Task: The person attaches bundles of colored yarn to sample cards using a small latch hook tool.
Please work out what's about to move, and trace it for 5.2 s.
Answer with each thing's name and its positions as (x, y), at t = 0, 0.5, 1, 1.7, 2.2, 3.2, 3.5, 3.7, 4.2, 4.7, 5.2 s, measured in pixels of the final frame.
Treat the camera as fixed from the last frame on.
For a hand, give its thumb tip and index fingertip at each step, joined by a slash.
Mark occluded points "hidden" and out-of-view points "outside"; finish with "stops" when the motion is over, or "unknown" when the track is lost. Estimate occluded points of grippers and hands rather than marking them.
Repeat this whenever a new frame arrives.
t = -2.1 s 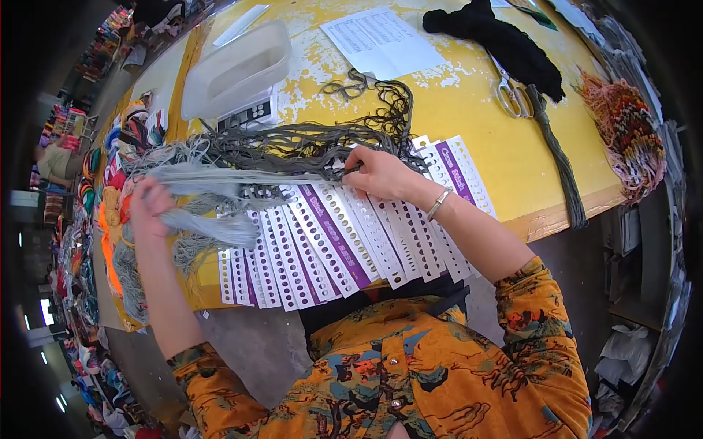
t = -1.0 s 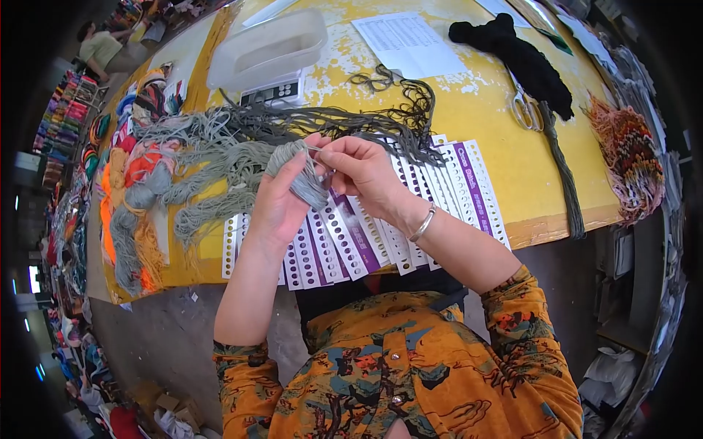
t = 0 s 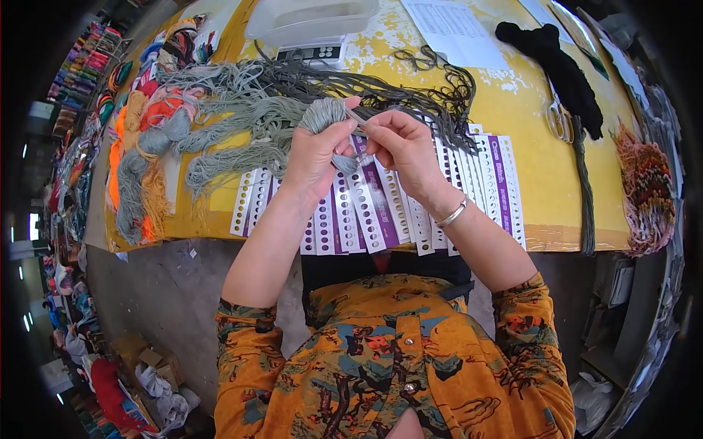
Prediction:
light grey yarn bundle: (313, 119) (315, 116) (323, 117) (271, 119) (158, 160) (346, 130) (343, 133) (343, 132) (346, 126) stops
thin bunch of grey yarn strands: (358, 119) (359, 118) (357, 117) (337, 98) (537, 85) (504, 162) (501, 161) (501, 161) (502, 160) (503, 160) (508, 161)
left hand: (354, 124)/(353, 101) (341, 110)/(356, 100) (336, 106)/(363, 103) (271, 111)/(282, 113) (80, 159)/(81, 167) (420, 134)/(418, 140) (410, 130)/(411, 135) (412, 134)/(413, 136) (417, 135)/(420, 137) (415, 136)/(412, 144) (422, 140)/(422, 146)
right hand: (370, 129)/(368, 131) (369, 124)/(368, 127) (355, 123)/(354, 126) (367, 96)/(361, 106) (641, 77)/(645, 91) (426, 146)/(423, 133) (431, 129)/(432, 129) (430, 132)/(431, 131) (427, 134)/(428, 133) (419, 139)/(426, 136) (421, 129)/(423, 127)

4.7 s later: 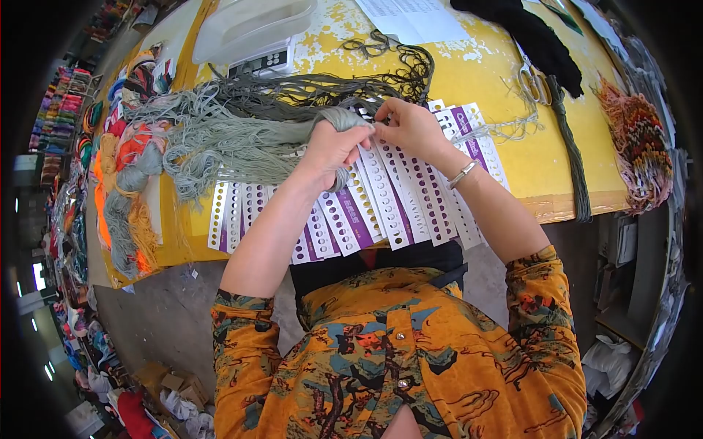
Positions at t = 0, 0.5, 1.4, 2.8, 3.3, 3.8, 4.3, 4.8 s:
light grey yarn bundle: (297, 134) (303, 130) (201, 145) (266, 138) (267, 134) (264, 135) (167, 157) (135, 204)
thin bunch of grey yarn strands: (470, 136) (477, 136) (293, 133) hidden hidden hidden hidden hidden
thin bunch of grey yarn strands: hidden hidden hidden (312, 126) (313, 122) (319, 123) (345, 31) (600, 124)
left hand: (367, 129)/(366, 138) (379, 131)/(380, 137) (177, 107)/(200, 91) (302, 135)/(307, 108) (304, 134)/(310, 106) (301, 134)/(309, 109) (98, 173)/(100, 176) (64, 150)/(69, 128)
right hand: (376, 130)/(384, 125) (374, 120)/(379, 116) (381, 124)/(382, 119) (322, 135)/(326, 138) (324, 131)/(328, 134) (330, 122)/(335, 126) (482, 2)/outside unknown

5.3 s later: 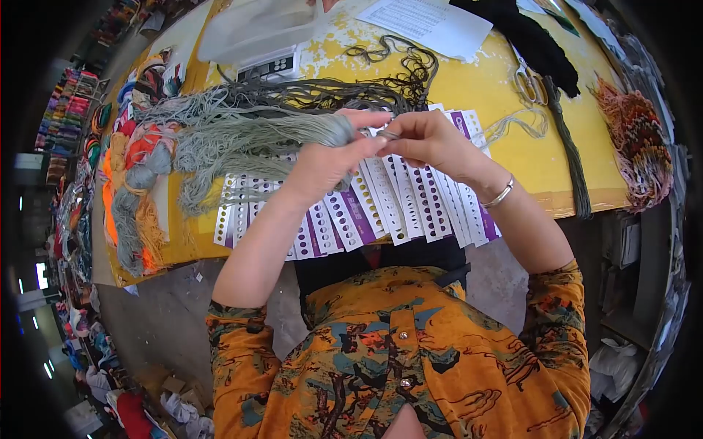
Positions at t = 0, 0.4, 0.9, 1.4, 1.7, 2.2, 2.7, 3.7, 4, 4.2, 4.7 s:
light grey yarn bundle: (291, 132) (297, 138) (300, 139) (302, 141) (300, 140) (300, 139) (299, 140) (300, 137) (304, 137) (306, 135) (280, 133)
thin bunch of grey yarn strands: (483, 137) (480, 140) (481, 137) (479, 141) (478, 139) (481, 141) (476, 142) (477, 141) (476, 141) (476, 138) (364, 121)
left hand: (376, 145)/(383, 128) (378, 131)/(377, 140) (383, 128)/(383, 129) (388, 143)/(387, 138) (384, 138)/(389, 138) (371, 133)/(369, 145) (375, 131)/(372, 148) (371, 131)/(363, 146) (381, 135)/(381, 145) (383, 137)/(384, 147) (330, 107)/(320, 118)
right hand: (389, 147)/(386, 149) (387, 142)/(390, 135) (399, 122)/(397, 124) (400, 128)/(401, 127) (396, 135)/(397, 131) (395, 137)/(397, 134) (384, 138)/(396, 133) (385, 136)/(397, 133) (383, 133)/(396, 129) (385, 129)/(394, 126) (386, 125)/(396, 125)

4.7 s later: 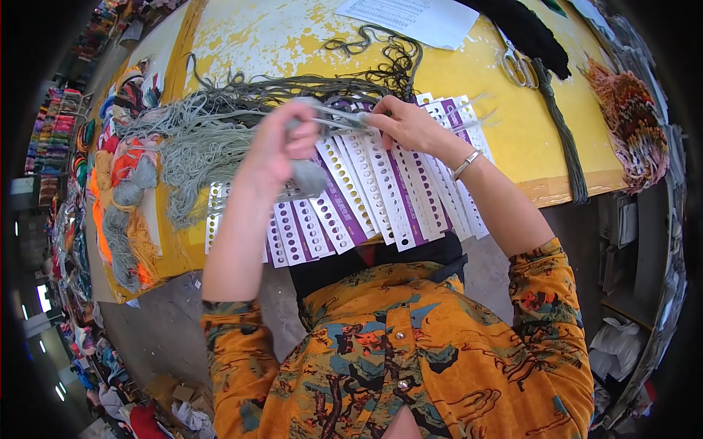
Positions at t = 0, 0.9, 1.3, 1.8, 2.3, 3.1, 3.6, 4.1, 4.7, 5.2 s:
left hand: (308, 108)/(298, 120) (284, 114)/(318, 98) (287, 126)/(318, 105) (295, 129)/(315, 106) (294, 123)/(314, 104) (299, 119)/(328, 105) (300, 121)/(326, 108) (296, 121)/(316, 106) (306, 123)/(317, 106) (313, 127)/(319, 107)
right hand: (369, 121)/(380, 119) (309, 129)/(307, 125) (334, 121)/(333, 124) (328, 130)/(332, 130) (330, 126)/(334, 130) (320, 131)/(319, 128) (321, 132)/(321, 133) stops

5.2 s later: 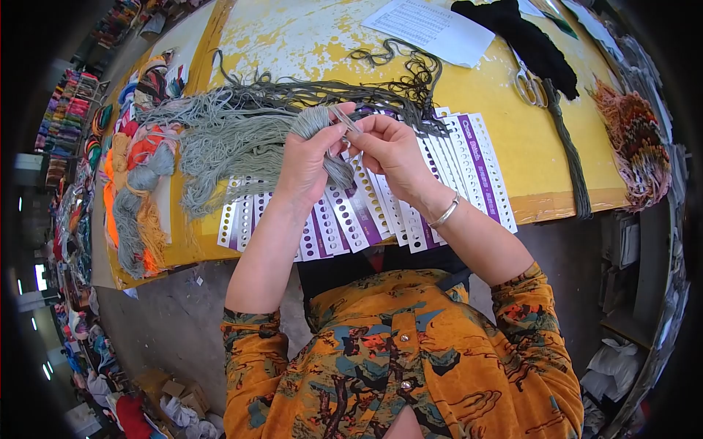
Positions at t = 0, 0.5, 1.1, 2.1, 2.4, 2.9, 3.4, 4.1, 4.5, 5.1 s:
light grey yarn bundle: (299, 125) (235, 126) (132, 204) (322, 139) (328, 139) (328, 139) (329, 137) (325, 135) (328, 136) (332, 131)
thin bunch of grey yarn strands: (347, 121) (349, 84) (602, 131) (494, 138) stops
left hand: (344, 125)/(350, 108) (172, 118)/(182, 114) (46, 157)/(52, 139) (393, 126)/(398, 127) (405, 133)/(405, 135) (404, 142)/(405, 138) (403, 133)/(406, 135) (395, 132)/(395, 141) (402, 124)/(410, 138) (409, 137)/(409, 144)
right hand: (354, 133)/(353, 135) (444, 39)/(429, 42) unknown

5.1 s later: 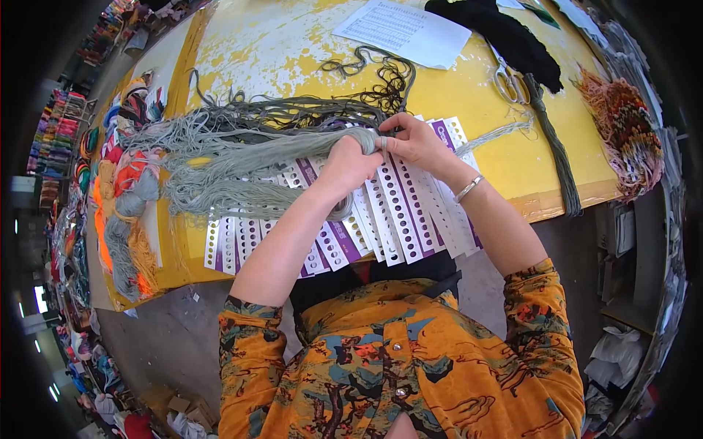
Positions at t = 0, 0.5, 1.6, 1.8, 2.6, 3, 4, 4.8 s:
light grey yarn bundle: (302, 151) (233, 152) (281, 156) (275, 157) (265, 160) stops
thin bunch of grey yarn strands: (468, 146) (319, 138) hidden hidden hidden hidden hidden hidden
left hand: (381, 151)/(382, 157) (191, 115)/(186, 127) (320, 135)/(342, 129) (313, 132)/(343, 125) (299, 148)/(322, 128) (316, 155)/(314, 128) (314, 154)/(314, 130) (312, 152)/(318, 138)
right hand: (377, 140)/(383, 134) (387, 145)/(388, 135) (445, 171)/(456, 139) (448, 169)/(459, 138) (336, 150)/(339, 152) (332, 155)/(333, 156) (334, 154)/(333, 159) (329, 157)/(332, 162)

